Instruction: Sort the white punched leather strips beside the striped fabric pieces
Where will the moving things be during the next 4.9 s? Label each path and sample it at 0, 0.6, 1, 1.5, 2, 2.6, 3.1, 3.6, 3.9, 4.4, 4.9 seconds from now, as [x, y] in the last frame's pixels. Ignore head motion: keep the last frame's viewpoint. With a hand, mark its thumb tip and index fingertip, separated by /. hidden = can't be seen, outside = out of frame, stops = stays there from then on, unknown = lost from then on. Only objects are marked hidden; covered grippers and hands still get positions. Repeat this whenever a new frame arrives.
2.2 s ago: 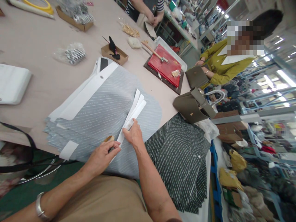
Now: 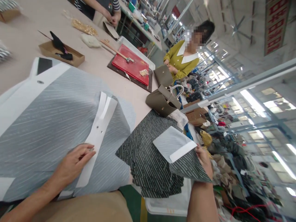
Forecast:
tape strip with tan backing: hidden [80, 151] [73, 152] [63, 154] [58, 156] [66, 152] [71, 148] [65, 154] [59, 159] [69, 155] [78, 148]
striped fabric piece with white strip: [183, 155] [171, 152] [164, 149] [155, 150] [155, 150] [155, 150] [155, 150] [155, 150] [155, 150] hidden hidden
striped fabric piece with white strip: [107, 148] [107, 148] [107, 148] [107, 148] [107, 148] [107, 148] [107, 148] [107, 148] [105, 137] [134, 142] [152, 150]
left hand: [96, 152]/[88, 160] [101, 163]/[86, 175] unknown

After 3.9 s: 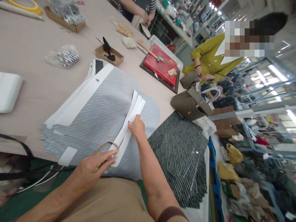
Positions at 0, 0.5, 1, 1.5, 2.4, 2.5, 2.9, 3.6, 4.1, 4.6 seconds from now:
tape strip with tan backing: [107, 144] [114, 143] [120, 138] [115, 146] [115, 141] [115, 141] [116, 144] [122, 143] [133, 164] [119, 170]
striped fabric piece with white strip: [139, 133] [161, 143] [178, 156] [178, 156] [178, 156] [178, 156] [178, 156] hidden hidden hidden
striped fabric piece with white strip: hidden [140, 132] [140, 132] [140, 132] [140, 132] [140, 132] [139, 132] [176, 147] [179, 159] [179, 159]
left hand: [115, 161]/[119, 154] [123, 160]/[125, 159] [133, 158]/[125, 163] [125, 157]/[125, 159] [118, 148]/[117, 155] [117, 150]/[116, 157] [119, 155]/[118, 159] [130, 161]/[123, 168] [137, 168]/[127, 170] [125, 156]/[124, 160]
right hand: [132, 123]/[136, 117] [174, 132]/[174, 127] [181, 146]/[179, 142] [130, 154]/[127, 156] [133, 122]/[138, 121] [131, 125]/[135, 120] [128, 131]/[132, 120] [194, 148]/[190, 145] [145, 164]/[141, 159] [131, 155]/[127, 156]

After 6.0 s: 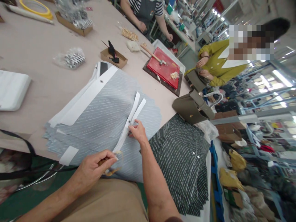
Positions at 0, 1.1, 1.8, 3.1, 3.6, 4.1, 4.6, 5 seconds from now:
tape strip with tan backing: [116, 165] [124, 151] [115, 164] [125, 168] [128, 151] [125, 147] [122, 157] [118, 157]
striped fabric piece with white strip: [140, 134] [180, 162] [180, 162] [180, 162] hidden hidden hidden hidden
striped fabric piece with white strip: hidden [140, 132] [140, 132] [141, 136] [180, 158] [178, 162] stops
left hand: [117, 158]/[114, 166] [130, 168]/[120, 167] [119, 155]/[118, 160] [118, 160]/[118, 162] [130, 159]/[123, 165] [127, 163]/[120, 164] [120, 154]/[121, 159] [116, 152]/[116, 158]
right hand: [130, 127]/[134, 120] [132, 165]/[129, 164] [132, 122]/[131, 124] [145, 124]/[144, 122] [192, 151]/[195, 148] [130, 161]/[127, 161] [134, 131]/[132, 133] [129, 130]/[128, 130]

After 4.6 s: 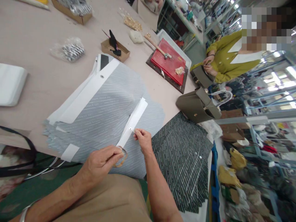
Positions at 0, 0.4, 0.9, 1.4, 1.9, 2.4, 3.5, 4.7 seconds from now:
tape strip with tan backing: [123, 158] [118, 158] [118, 159] [131, 178] [131, 166] [125, 163] [115, 159] [119, 169]
striped fabric piece with white strip: [140, 139] [140, 139] [137, 140] [144, 139] [181, 163] stops
left hand: [121, 155]/[121, 160] [116, 153]/[116, 158] [114, 158]/[114, 164] [120, 174]/[114, 186] [132, 172]/[121, 173] [127, 167]/[127, 161] [114, 157]/[113, 163] [116, 170]/[113, 175]
right hand: [135, 130]/[133, 132] [130, 128]/[130, 128] [121, 133]/[132, 122] [150, 139]/[149, 131] [185, 156]/[186, 150] [132, 166]/[127, 167] [131, 125]/[137, 122] [128, 133]/[133, 120]

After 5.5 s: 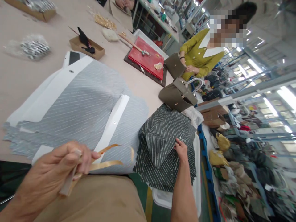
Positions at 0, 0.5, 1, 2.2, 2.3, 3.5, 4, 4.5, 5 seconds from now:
tape strip with tan backing: [102, 158] [105, 157] [103, 146] hidden hidden hidden [68, 159] [57, 161] [55, 156]
striped fabric piece with white strip: [163, 139] [165, 148] [165, 148] [165, 148] [165, 148] hidden hidden hidden hidden
striped fabric piece with white strip: [125, 134] [125, 134] [125, 134] [123, 136] [122, 136] [151, 138] [164, 146] stops
right hand: [176, 143]/[175, 138] [124, 152]/[121, 145] [110, 146]/[105, 147] [107, 129]/[113, 119] [107, 130]/[111, 120] [167, 138]/[163, 133] [120, 153]/[116, 150] [113, 146]/[108, 148] [116, 123]/[115, 126]

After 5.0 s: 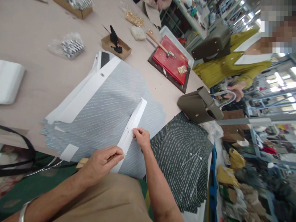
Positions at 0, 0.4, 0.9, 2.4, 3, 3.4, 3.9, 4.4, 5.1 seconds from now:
tape strip with tan backing: [83, 163] [72, 162] [71, 167] [145, 160] [134, 156] [87, 166] hidden hidden [132, 166]
striped fabric piece with white strip: [140, 141] [140, 141] [138, 144] [183, 161] [183, 161] [183, 161] [183, 161] [183, 161] hidden
striped fabric piece with white strip: hidden hidden hidden [142, 145] [142, 145] [142, 145] [142, 145] [140, 147] [194, 150]
left hand: [123, 156]/[121, 161] [115, 154]/[111, 160] [114, 158]/[111, 163] [147, 162]/[136, 164] [135, 159]/[132, 161] [127, 155]/[125, 159] [121, 156]/[119, 160] [121, 160]/[120, 163] [133, 165]/[125, 170]
right hand: [135, 130]/[132, 131] [134, 130]/[140, 127] [127, 138]/[132, 127] [188, 156]/[188, 150] [138, 158]/[134, 159] [139, 131]/[136, 132] [137, 130]/[143, 127] [131, 141]/[136, 128] [203, 162]/[201, 157]

